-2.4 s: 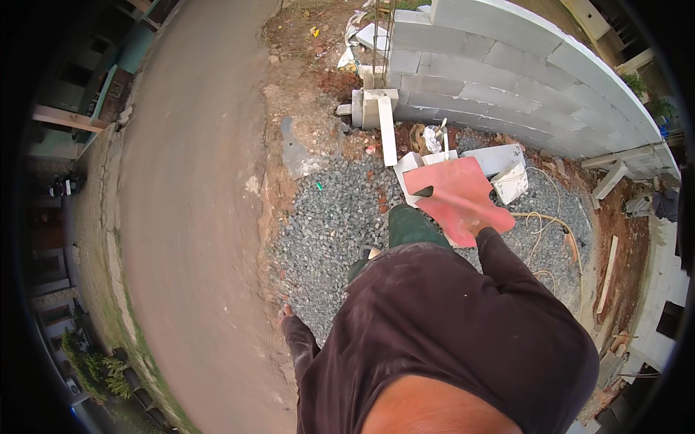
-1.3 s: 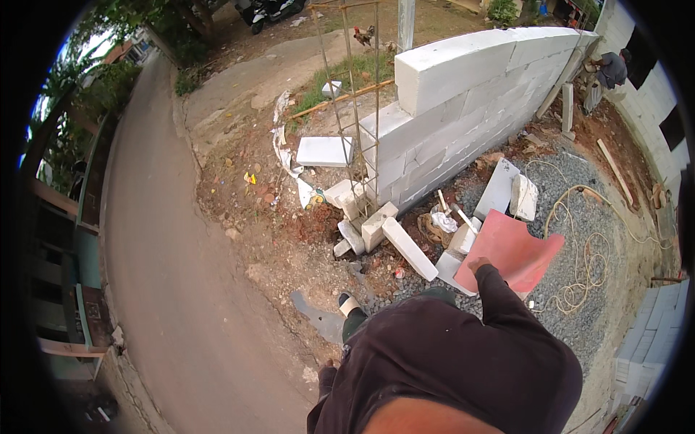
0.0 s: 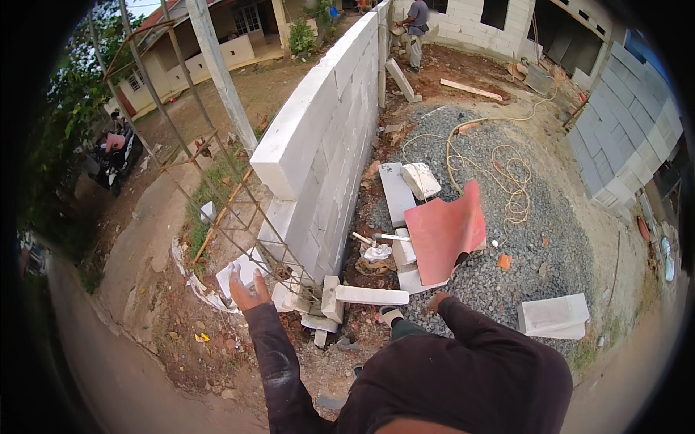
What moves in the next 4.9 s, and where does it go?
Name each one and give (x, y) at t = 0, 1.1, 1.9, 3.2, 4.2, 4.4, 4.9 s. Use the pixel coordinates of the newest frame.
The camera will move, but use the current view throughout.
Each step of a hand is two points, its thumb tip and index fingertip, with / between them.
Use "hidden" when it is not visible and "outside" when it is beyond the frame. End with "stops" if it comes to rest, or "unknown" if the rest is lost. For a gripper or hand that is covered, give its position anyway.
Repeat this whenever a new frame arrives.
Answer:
left hand: (253, 273)/(234, 268) (250, 247)/(246, 251) (252, 249)/(250, 249) (247, 244)/(241, 251) (242, 249)/(237, 258) stops
right hand: (434, 307)/(431, 307) (439, 268)/(438, 269) (403, 260)/(404, 263) (432, 276)/(435, 274) (318, 241)/(322, 241) (314, 239)/(317, 241) (317, 239)/(316, 243)

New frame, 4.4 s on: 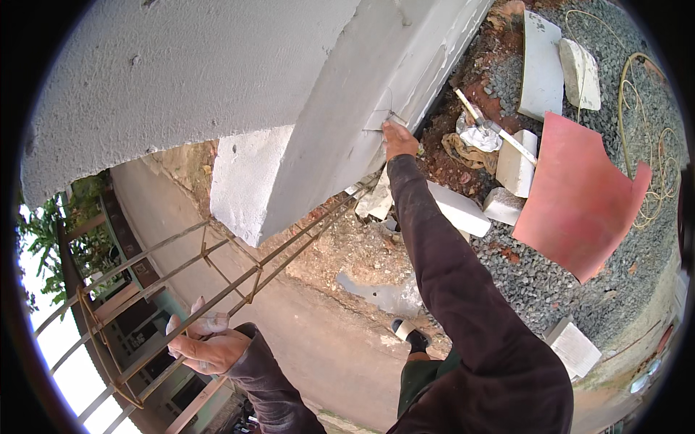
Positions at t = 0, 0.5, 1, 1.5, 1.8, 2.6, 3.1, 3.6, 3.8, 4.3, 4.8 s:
small metal nail: (397, 118) (396, 121) (399, 121) (400, 120) (397, 120) (400, 119) (416, 119) (467, 96) (497, 108) (497, 173) (548, 236)
left hand: (167, 341)/(170, 315) (171, 346)/(173, 320) (170, 345)/(171, 320) (171, 343)/(175, 320) (172, 341)/(173, 320) (184, 335)/(178, 319) (176, 338)/(179, 316) (176, 339)/(181, 310) (181, 336)/(187, 306) (211, 287)/(224, 267) (275, 301)/(265, 280)
right hand: (382, 123)/(387, 120) (387, 125)/(384, 128) (405, 114)/(406, 115) (409, 118)/(414, 118) (395, 145)/(398, 145) (409, 130)/(411, 127) (420, 121)/(423, 120) (471, 92)/(476, 94) (498, 113)/(502, 109) (499, 193)/(499, 185) (543, 249)/(548, 243)

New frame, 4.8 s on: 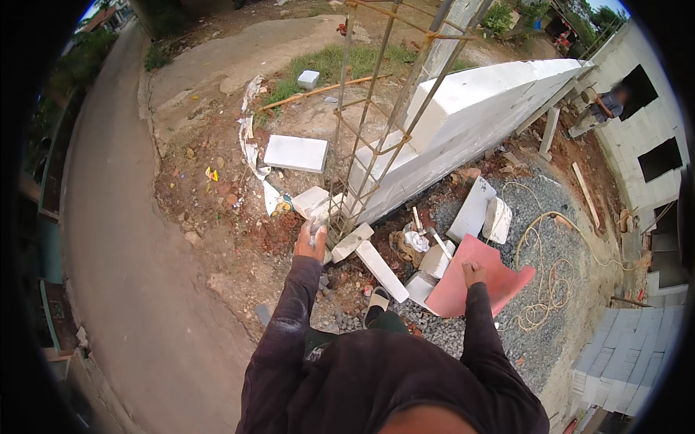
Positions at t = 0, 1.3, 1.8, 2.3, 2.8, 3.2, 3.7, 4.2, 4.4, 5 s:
left hand: (323, 230)/(312, 220) (188, 259)/(189, 257) (223, 183)/(224, 185) (232, 208)/(231, 210) (213, 207)/(212, 207) (203, 177)/(202, 179) (195, 158)/(194, 164) (236, 102)/(233, 107) (249, 112)/(247, 114) (305, 80)/(305, 82)
right hand: (465, 266)/(466, 268) (343, 346)/(347, 350) (312, 332)/(311, 338) (283, 376)/(286, 380) (320, 330)/(317, 335) (297, 287)/(295, 291) (320, 188)/(326, 194) (354, 188)/(355, 195) (366, 190)/(366, 196) (370, 204)/(373, 219)

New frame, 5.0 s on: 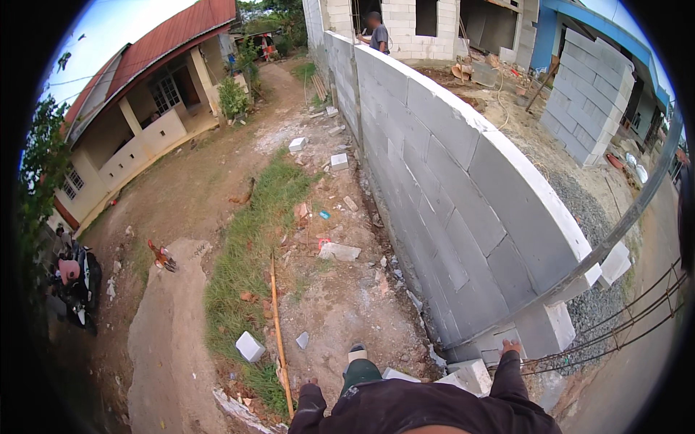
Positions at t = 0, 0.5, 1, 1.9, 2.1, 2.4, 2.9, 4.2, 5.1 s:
left hand: (319, 378)/(316, 377) (290, 338)/(287, 343) (317, 303)/(312, 304) (335, 269)/(328, 271) (335, 269)/(329, 271) (322, 257)/(317, 260) (381, 218)/(377, 218) (533, 226)/(542, 206) (527, 221)/(537, 198)
right hand: (508, 341)/(516, 339) (492, 355)/(490, 359) (522, 345)/(514, 354) (518, 343)/(506, 341) (514, 341)/(507, 341) (514, 346)/(508, 346) (509, 340)/(504, 338) (504, 341)/(506, 341) (501, 329)/(499, 330)

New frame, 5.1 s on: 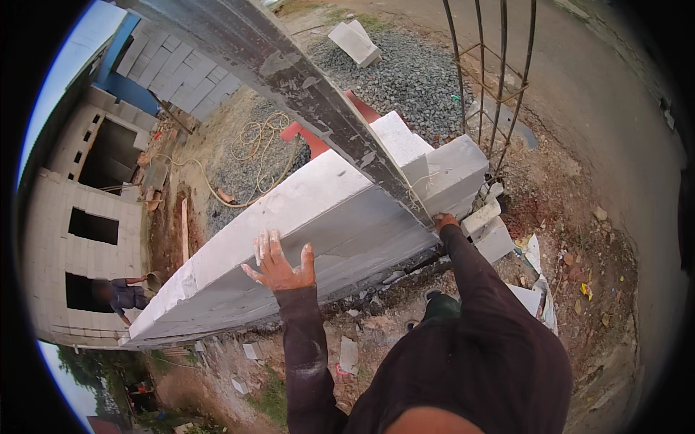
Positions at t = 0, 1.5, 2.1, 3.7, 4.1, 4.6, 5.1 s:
thin tie wire: (434, 218) (435, 225) (440, 220) (434, 222) (438, 234) (432, 229) (446, 237)
left hand: (308, 247)/(274, 232) (397, 212)/(359, 175) (394, 210)/(358, 171) (387, 206)/(355, 173) (386, 205)/(357, 172) (390, 203)/(356, 166) (394, 203)/(361, 168)
right hand: (435, 218)/(435, 219) (430, 227)/(431, 231) (434, 221)/(436, 227) (437, 222)/(436, 234) (438, 237)/(439, 249) (436, 229)/(440, 241) (450, 241)/(451, 242)

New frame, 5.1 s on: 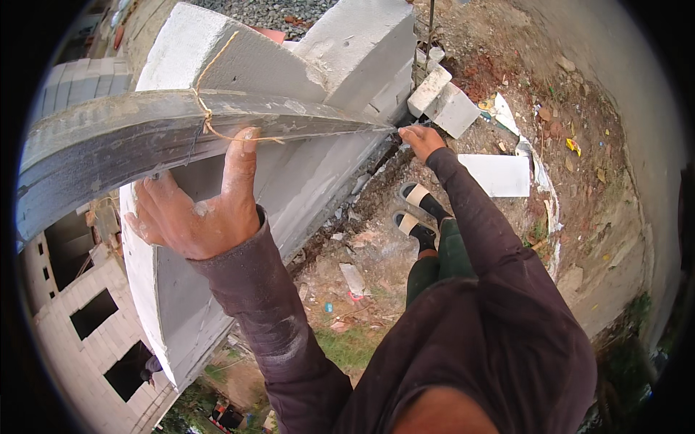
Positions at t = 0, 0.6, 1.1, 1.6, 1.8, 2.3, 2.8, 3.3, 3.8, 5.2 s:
thin tie wire: (393, 129) (463, 188) (458, 184) (454, 170) (456, 161) hidden hidden hidden hidden hidden
left hand: (259, 137)/(164, 126) (254, 121)/(161, 134) (259, 113)/(168, 100) (192, 190)/(135, 185) (199, 194)/(144, 184) (187, 167)/(148, 149) (196, 143)/(174, 130) (178, 153)/(172, 151) (204, 178)/(189, 183) (131, 197)/(132, 196)
right hand: (399, 133)/(402, 133) (473, 182)/(465, 189) (461, 187)/(460, 194) (458, 169)/(459, 177) (462, 161)/(464, 167) (468, 142)/(477, 148) (381, 49)/(382, 56) (260, 167)/(254, 147) (223, 147)/(240, 140) outside

